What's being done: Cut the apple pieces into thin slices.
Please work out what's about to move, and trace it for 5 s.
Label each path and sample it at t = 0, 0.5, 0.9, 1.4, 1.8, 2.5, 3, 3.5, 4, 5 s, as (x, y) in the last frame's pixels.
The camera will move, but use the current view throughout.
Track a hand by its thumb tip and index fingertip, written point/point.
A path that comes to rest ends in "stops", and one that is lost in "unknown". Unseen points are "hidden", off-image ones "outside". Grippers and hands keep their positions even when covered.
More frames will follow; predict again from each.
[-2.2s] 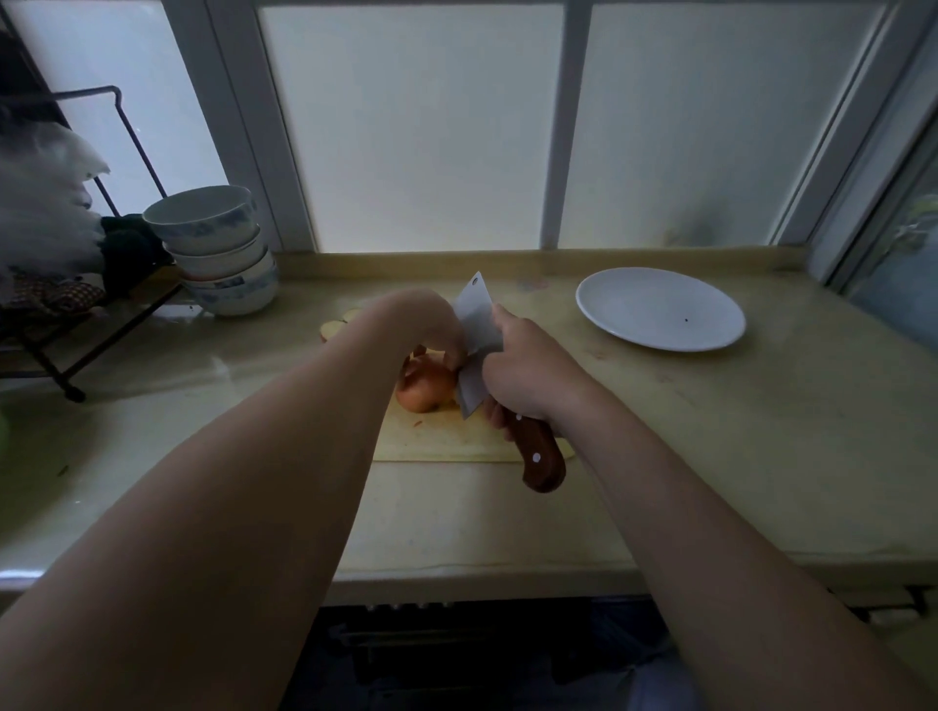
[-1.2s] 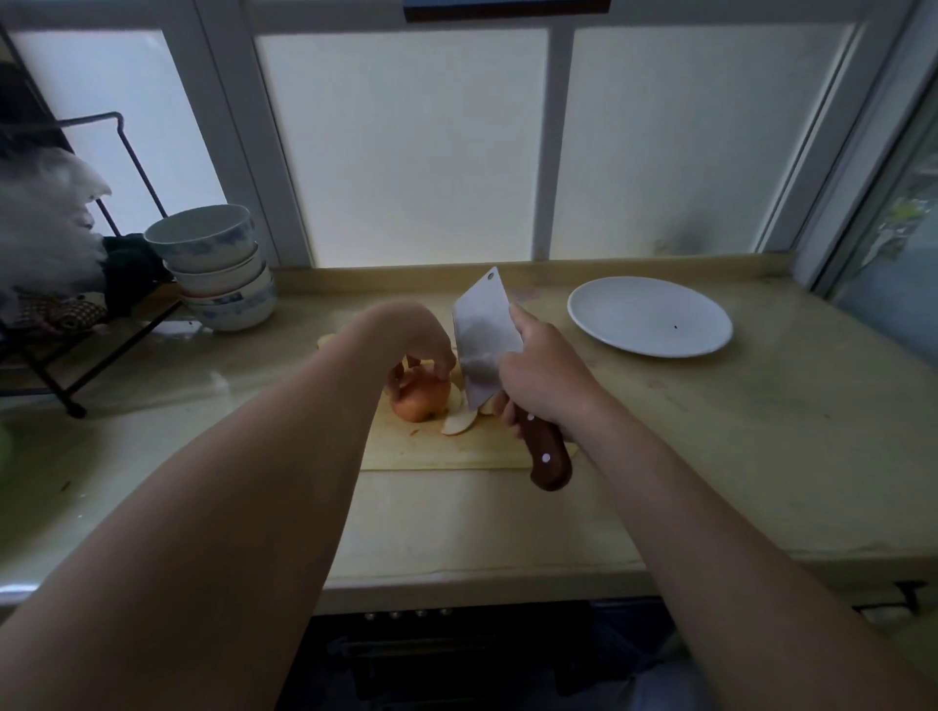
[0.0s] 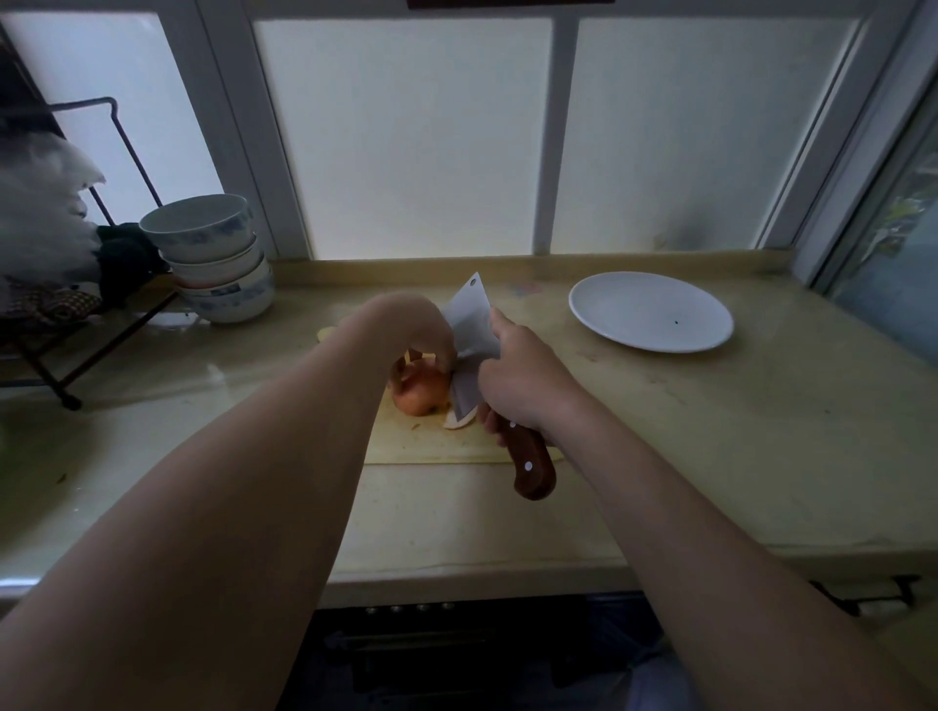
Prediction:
cleaver with brown wooden handle: (478, 369) (464, 371) (453, 376) (458, 394) (489, 363) (484, 362) (485, 370) (467, 372) (451, 376) (486, 360)
right hand: (496, 383)/(491, 299) (464, 371)/(473, 295) (455, 364)/(455, 317) (468, 384)/(453, 347) (512, 368)/(495, 296) (505, 368)/(490, 295) (506, 380)/(498, 297) (480, 383)/(467, 318) (444, 361)/(449, 325) (507, 357)/(495, 292)

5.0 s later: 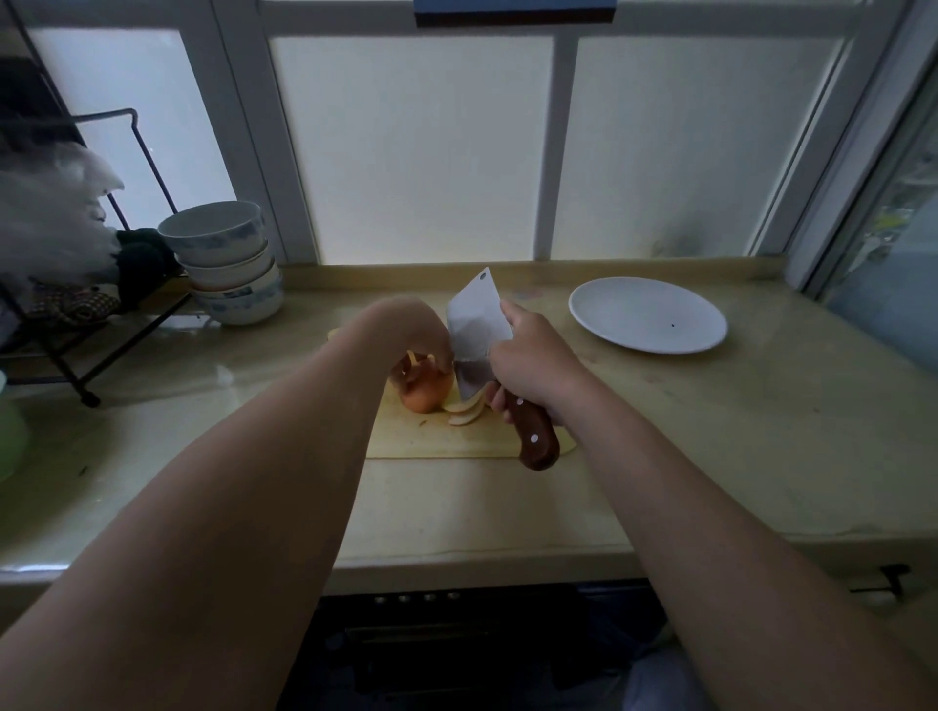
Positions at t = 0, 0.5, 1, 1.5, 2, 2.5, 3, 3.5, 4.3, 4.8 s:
cleaver with brown wooden handle: (491, 359) (492, 367) (477, 371) (460, 376) (458, 376) (462, 386) (488, 362) (485, 366) (451, 390) (473, 366)
right hand: (511, 356)/(499, 294) (511, 366)/(491, 304) (487, 382)/(484, 304) (469, 378)/(458, 318) (460, 381)/(456, 328) (474, 398)/(460, 332) (507, 360)/(498, 292) (503, 366)/(490, 295) (446, 387)/(445, 333) (491, 372)/(474, 303)

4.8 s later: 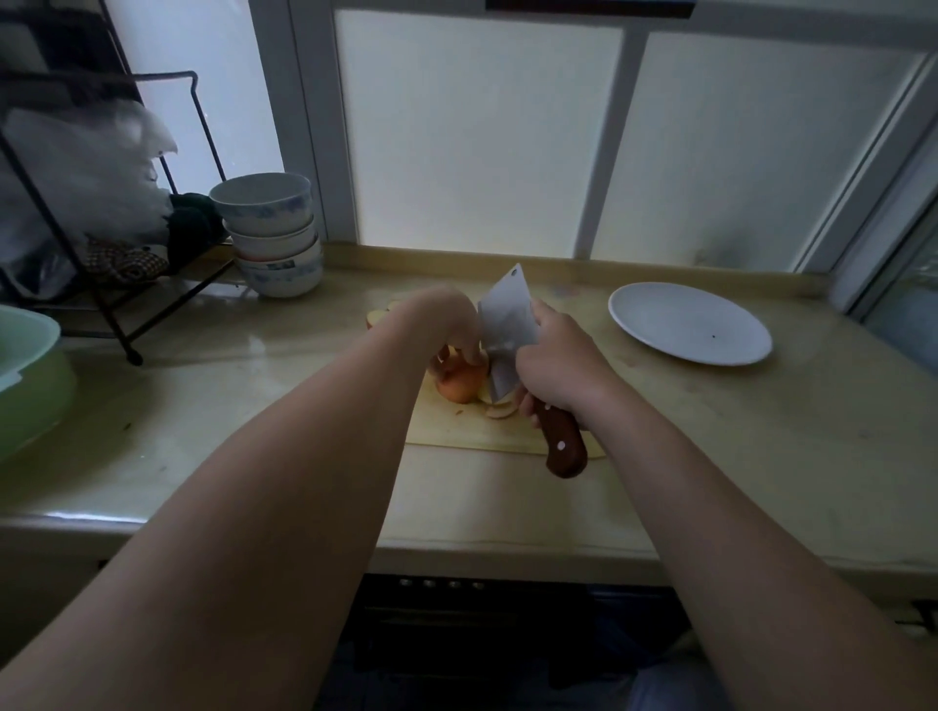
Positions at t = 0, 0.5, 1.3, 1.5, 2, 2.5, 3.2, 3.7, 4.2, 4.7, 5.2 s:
cleaver with brown wooden handle: (517, 359) (525, 358) (523, 363) (524, 371) (509, 366) (496, 374) (523, 355) (521, 356) (520, 370) (494, 373) (487, 374)
right hand: (537, 366)/(522, 295) (545, 360)/(538, 286) (538, 370)/(535, 288) (541, 380)/(541, 289) (522, 369)/(518, 291) (506, 384)/(493, 329) (544, 359)/(535, 285) (541, 360)/(535, 283) (537, 371)/(530, 291) (507, 380)/(501, 300) (490, 375)/(488, 314)

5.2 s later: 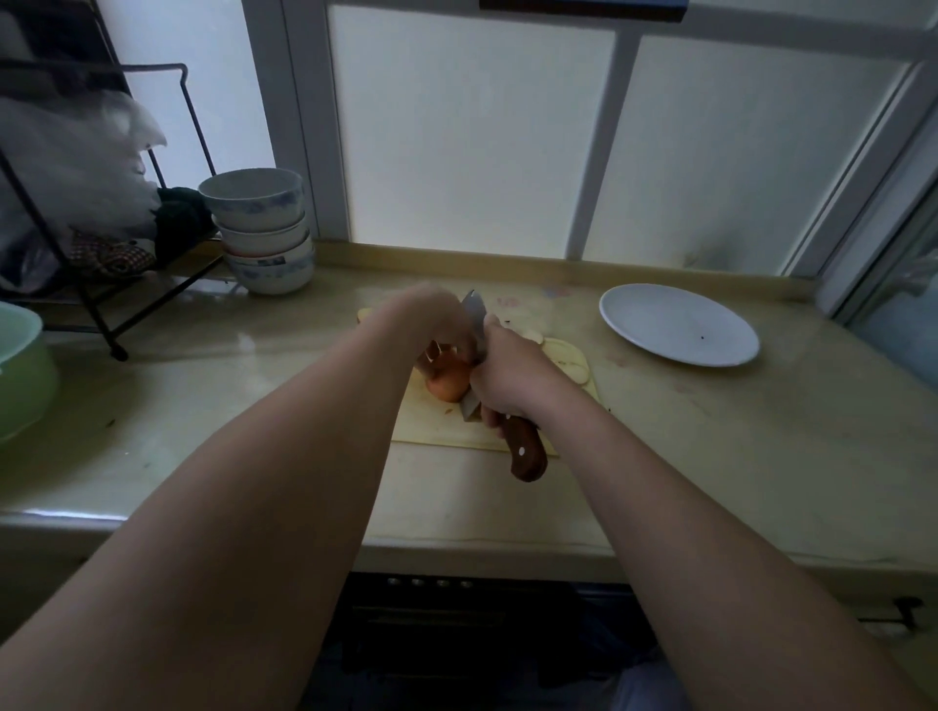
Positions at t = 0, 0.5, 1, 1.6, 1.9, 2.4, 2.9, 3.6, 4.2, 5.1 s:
cleaver with brown wooden handle: (478, 372) (520, 360) (512, 362) (509, 368) (509, 367) (515, 378) (484, 375) (512, 360) (510, 358) (506, 378)
right hand: (480, 373)/(479, 312) (541, 365)/(528, 286) (535, 370)/(523, 286) (528, 375)/(519, 287) (527, 372)/(518, 285) (530, 384)/(523, 291) (494, 381)/(478, 304) (534, 366)/(523, 285) (531, 361)/(522, 280) (522, 378)/(504, 295)

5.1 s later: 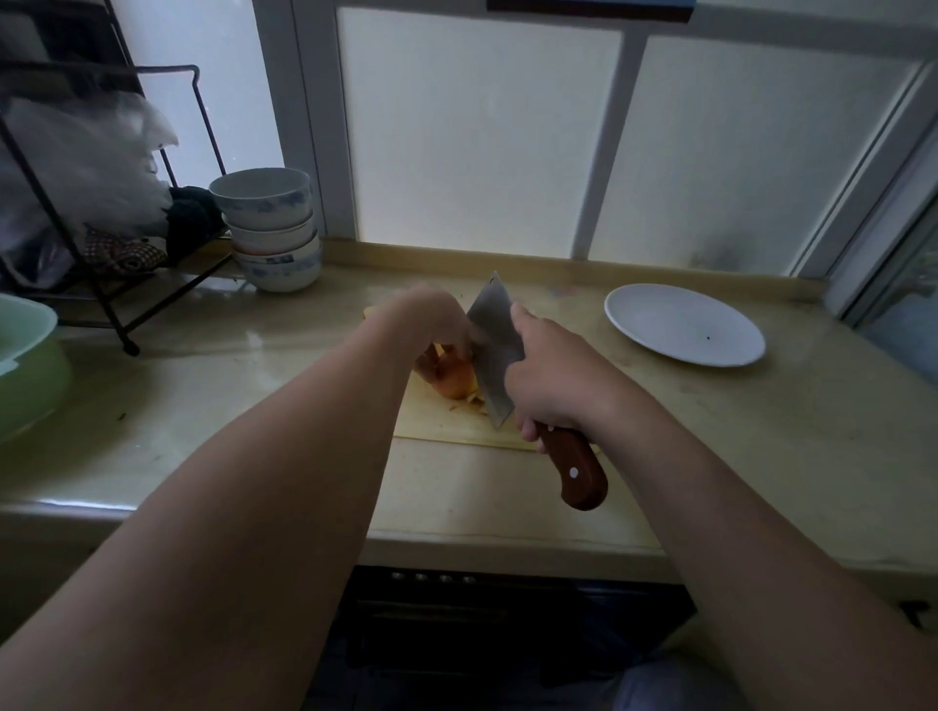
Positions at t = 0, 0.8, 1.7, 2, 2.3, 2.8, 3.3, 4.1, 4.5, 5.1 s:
cleaver with brown wooden handle: (510, 375) (482, 375) (515, 364) (512, 367) (512, 374) (504, 385) (489, 392) (507, 374) (509, 386) (500, 387)
right hand: (526, 376)/(509, 293) (488, 395)/(476, 317) (535, 369)/(524, 288) (532, 373)/(522, 288) (531, 383)/(516, 290) (524, 394)/(500, 302) (507, 418)/(485, 321) (525, 380)/(514, 284) (527, 394)/(510, 295) (521, 389)/(486, 324)

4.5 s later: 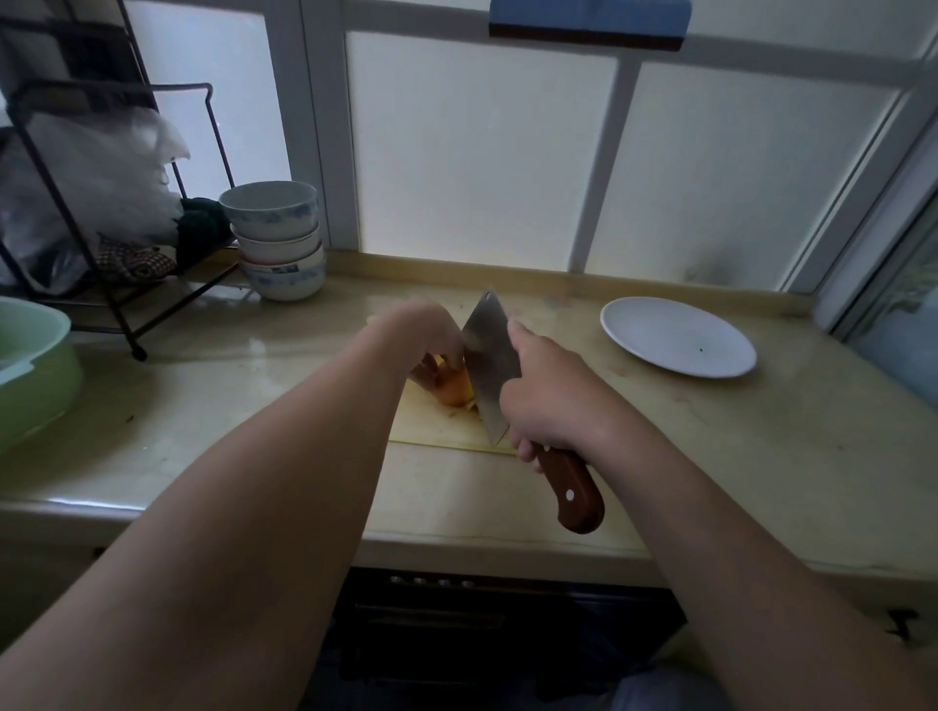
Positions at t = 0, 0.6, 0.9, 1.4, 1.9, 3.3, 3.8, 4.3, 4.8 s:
cleaver with brown wooden handle: (507, 393) (499, 393) (485, 401) (488, 408) (502, 374) (493, 406) (486, 391) (499, 371) (500, 374)
right hand: (525, 400)/(509, 305) (518, 395)/(486, 333) (493, 401)/(475, 327) (500, 426)/(486, 334) (526, 384)/(512, 298) (506, 420)/(476, 339) (505, 399)/(477, 335) (516, 376)/(492, 288) (518, 381)/(495, 292)

